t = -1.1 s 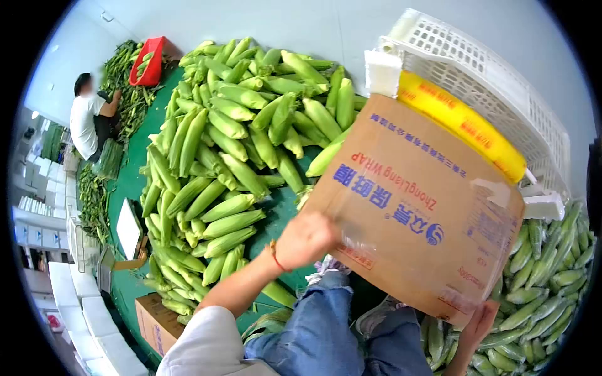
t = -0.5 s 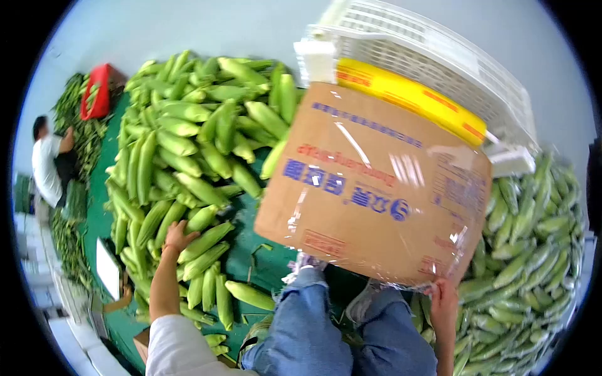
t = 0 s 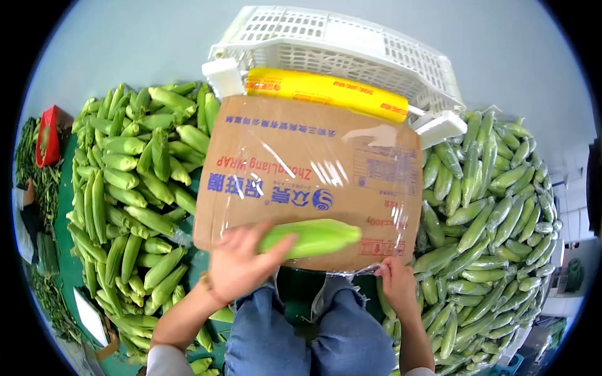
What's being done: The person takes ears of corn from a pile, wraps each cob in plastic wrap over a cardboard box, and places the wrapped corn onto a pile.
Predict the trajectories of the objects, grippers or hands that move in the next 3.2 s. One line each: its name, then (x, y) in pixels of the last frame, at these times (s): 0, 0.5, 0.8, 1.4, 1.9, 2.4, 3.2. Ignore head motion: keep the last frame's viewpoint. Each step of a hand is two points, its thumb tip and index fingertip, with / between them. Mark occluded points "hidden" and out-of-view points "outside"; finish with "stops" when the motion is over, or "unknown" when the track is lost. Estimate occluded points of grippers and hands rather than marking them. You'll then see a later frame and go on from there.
green ear of corn: (309, 239) (311, 209) (307, 207) (304, 176) (319, 284) (311, 227) (435, 201)
clear sheet of plastic wrap: (315, 188) (327, 172) (328, 169) (326, 161) (319, 285) (315, 234) (441, 202)
left hand: (266, 257)/(279, 233) (290, 256)/(295, 241) (290, 169)/(290, 166) (314, 154)/(314, 113) (328, 155)/(324, 123) (263, 155)/(277, 153) (386, 256)/(394, 224)
right hand: (384, 267)/(384, 268) (338, 217)/(352, 200) (335, 208)/(349, 198) (326, 200)/(331, 169) (345, 306)/(341, 274) (345, 238)/(304, 245) (402, 234)/(411, 212)

